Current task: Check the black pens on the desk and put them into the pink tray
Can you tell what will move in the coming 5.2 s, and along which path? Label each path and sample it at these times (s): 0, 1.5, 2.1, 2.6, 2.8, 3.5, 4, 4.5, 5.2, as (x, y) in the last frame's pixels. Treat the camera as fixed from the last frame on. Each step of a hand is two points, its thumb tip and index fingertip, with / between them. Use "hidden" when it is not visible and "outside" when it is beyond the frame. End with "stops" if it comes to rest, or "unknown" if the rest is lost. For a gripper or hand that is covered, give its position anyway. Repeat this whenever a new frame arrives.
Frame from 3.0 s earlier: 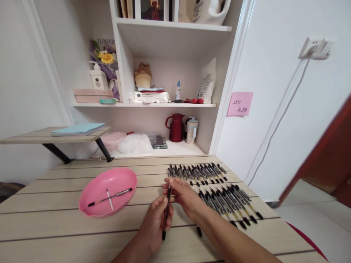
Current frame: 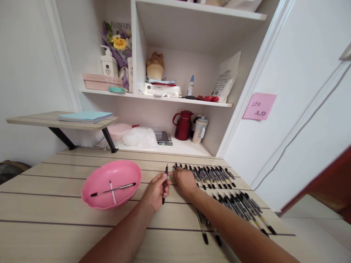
black gel pen: (165, 184) (170, 171) stops
black gel pen: (114, 189) (114, 189) (114, 189) (120, 183) (149, 183) (189, 227) (187, 227) (186, 228) (182, 238)
clear and black pen cap: (129, 186) (129, 186) (129, 186) (128, 180) (160, 170) (200, 216) (199, 214) (199, 216) (200, 219)
left hand: (167, 175)/(170, 174) (172, 165)/(169, 163) (152, 160)/(152, 161) (129, 171)/(127, 170) (155, 191)/(153, 188) (197, 239)/(192, 242) (197, 233)/(191, 241) (198, 236)/(191, 244) (195, 232)/(201, 238)
right hand: (177, 179)/(176, 179) (193, 229)/(189, 233) (195, 233)/(190, 237) (192, 232)/(189, 240) (193, 224)/(188, 219) (200, 218)/(199, 221) (197, 216)/(197, 215) (196, 215)/(196, 216) (202, 229)/(196, 217)

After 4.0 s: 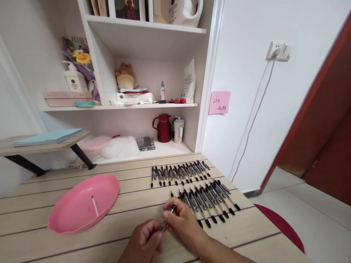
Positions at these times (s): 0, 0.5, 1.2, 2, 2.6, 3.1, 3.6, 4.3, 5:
black gel pen: (162, 228) (162, 229) (157, 240) (159, 234) (148, 236) (142, 223) (143, 221) stops
clear and black pen cap: (171, 213) (172, 214) (170, 217) (170, 219) (179, 202) (176, 190) (169, 194) (169, 210) (170, 210)
left hand: (165, 231)/(163, 240) (166, 233)/(163, 243) (161, 230)/(170, 235) (163, 232)/(167, 241) (156, 225)/(163, 228) (148, 210)/(153, 206) stops
right hand: (163, 214)/(167, 214) (163, 214)/(167, 215) (166, 226)/(165, 216) (165, 222)/(164, 226) (177, 208)/(177, 205) (177, 194)/(174, 195) (171, 201)/(166, 200) (172, 209)/(169, 211) (175, 213)/(168, 215)

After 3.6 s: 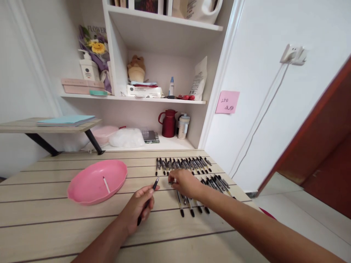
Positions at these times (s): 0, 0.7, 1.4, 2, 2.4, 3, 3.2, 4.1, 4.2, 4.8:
clear and black pen cap: (173, 180) (173, 194) stops
left hand: (155, 190)/(159, 188) (154, 190)/(159, 188) (156, 190)/(159, 189) (158, 193)/(159, 196) stops
right hand: (175, 186)/(171, 185) (176, 193)/(173, 195) (178, 197)/(172, 198) (159, 180)/(163, 184) (159, 178)/(160, 182) (158, 179)/(159, 183) (158, 178)/(160, 183) (179, 194)/(178, 196) (181, 201)/(178, 200) (180, 206)/(178, 203)

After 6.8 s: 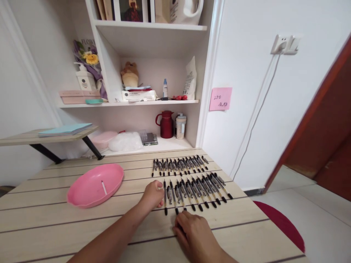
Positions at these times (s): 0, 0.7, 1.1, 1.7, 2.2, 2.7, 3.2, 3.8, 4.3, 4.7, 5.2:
black gel pen: (222, 186) (222, 186) (222, 186) (222, 186) (223, 185) (211, 180) (174, 184) (184, 192) stops
left hand: (164, 191)/(164, 188) (162, 195)/(165, 190) (159, 197)/(162, 199) (167, 180)/(167, 179) (167, 181)/(167, 181) (181, 181)/(180, 178) (179, 181)/(181, 187) (189, 190)/(190, 199) (187, 190)/(189, 198) (188, 192)/(190, 200) (189, 194)/(189, 202)
right hand: (179, 227)/(178, 230) (170, 227)/(169, 227) (188, 230)/(189, 234) (196, 221)/(196, 224) (232, 190)/(232, 190) (219, 188)/(216, 190) (228, 176)/(227, 174) (221, 176)/(218, 173) (191, 169)/(191, 168) (193, 172)/(190, 168) (194, 178)/(193, 177)

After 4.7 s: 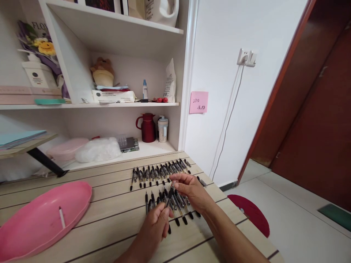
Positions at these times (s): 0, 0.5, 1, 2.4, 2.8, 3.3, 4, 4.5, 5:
black gel pen: (165, 209) (165, 210) (166, 210) (165, 209) (164, 209) (164, 210) (163, 210) (163, 208) (142, 193)
clear and black pen cap: (202, 181) (202, 181) (202, 181) (202, 181) (200, 181) (203, 180) (176, 181) (170, 190) (153, 181)
left hand: (170, 209)/(173, 217) (172, 212)/(171, 221) (170, 211)/(172, 221) (169, 212)/(167, 223) (169, 212)/(166, 223) (169, 212)/(166, 224) (168, 211)/(169, 222) (166, 210)/(167, 220) (131, 197)/(133, 199)
right hand: (175, 185)/(171, 179) (176, 191)/(175, 189) (177, 188)/(174, 187) (175, 192)/(174, 190) (203, 177)/(203, 174) (204, 179)/(203, 180) (178, 184)/(178, 176) (171, 193)/(170, 188) (182, 182)/(179, 175)

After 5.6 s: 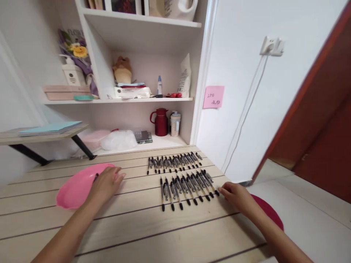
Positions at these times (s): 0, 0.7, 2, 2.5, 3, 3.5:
black gel pen: (211, 184) (204, 187) (180, 193) stops
left hand: (120, 173)/(118, 170) (192, 183)/(193, 184) (184, 194)/(185, 202) (184, 196)/(185, 204) (183, 196)/(181, 205) (184, 196)/(181, 205)
right hand: (222, 189)/(225, 196) (210, 194)/(212, 200) (191, 166)/(190, 164) (189, 174)/(186, 169) (190, 175)/(185, 175) (189, 178)/(188, 177)

